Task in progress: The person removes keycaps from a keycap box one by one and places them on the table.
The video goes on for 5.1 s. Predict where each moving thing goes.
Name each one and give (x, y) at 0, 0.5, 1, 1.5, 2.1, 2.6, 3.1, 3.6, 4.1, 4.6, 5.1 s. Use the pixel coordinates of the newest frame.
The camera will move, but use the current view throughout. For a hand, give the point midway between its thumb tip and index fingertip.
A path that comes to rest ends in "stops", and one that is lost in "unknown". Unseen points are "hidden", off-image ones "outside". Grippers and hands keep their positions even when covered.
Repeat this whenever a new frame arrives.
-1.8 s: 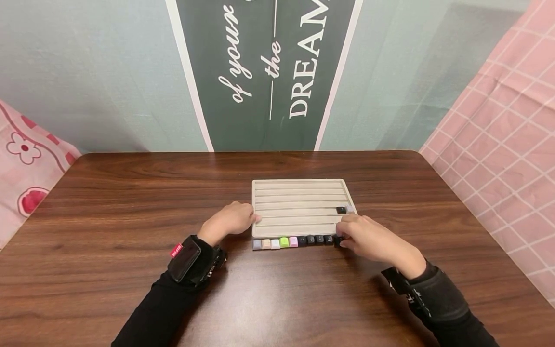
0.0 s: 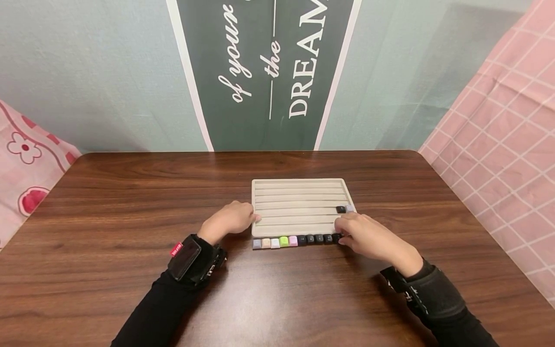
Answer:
right hand: (348, 242) (348, 242) (348, 242) (349, 234) (355, 222) (356, 215) (355, 212) (352, 209) (349, 212) stops

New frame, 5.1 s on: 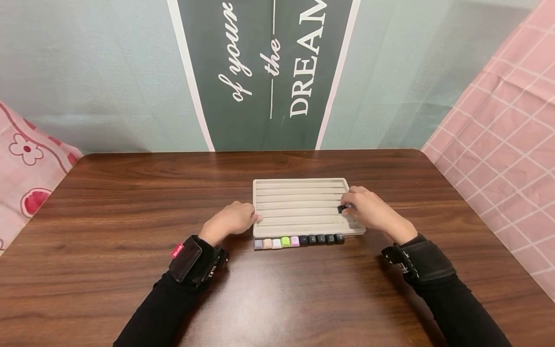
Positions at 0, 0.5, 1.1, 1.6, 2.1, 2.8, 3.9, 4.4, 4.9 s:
black keycap: (343, 209) (345, 207) (349, 215) (349, 224) (349, 231) (349, 237) stops
right hand: (350, 212) (355, 211) (358, 220) (360, 228) (360, 235) (359, 244) stops

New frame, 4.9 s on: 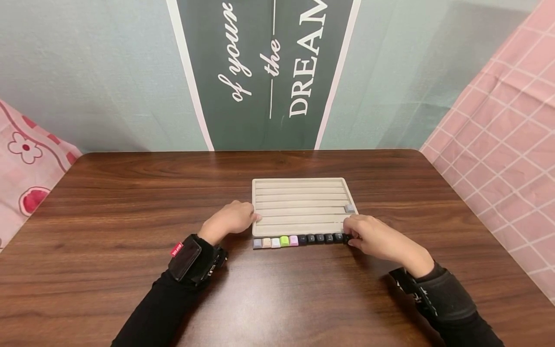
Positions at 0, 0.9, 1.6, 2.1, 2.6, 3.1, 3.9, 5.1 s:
right hand: (356, 242) (356, 241) (356, 242) (356, 241) (357, 242) (359, 238) (363, 224) (362, 212)

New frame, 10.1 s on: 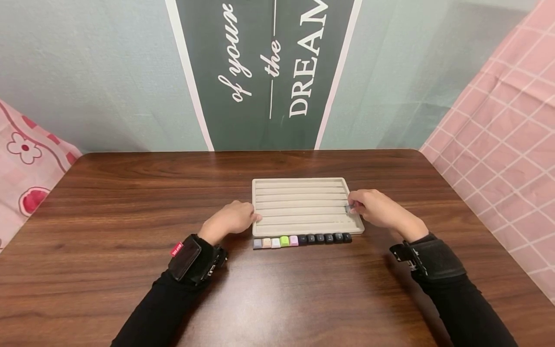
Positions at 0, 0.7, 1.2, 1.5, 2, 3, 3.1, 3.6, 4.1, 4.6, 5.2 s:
gray keycap: (349, 208) (352, 214) (354, 218) (355, 221) (356, 223) (356, 225) (356, 225) (356, 226) (358, 230) (359, 235) (358, 236)
right hand: (359, 212) (362, 216) (364, 221) (365, 223) (366, 226) (367, 228) (367, 227) (367, 229) (367, 234) (368, 238) (366, 243)

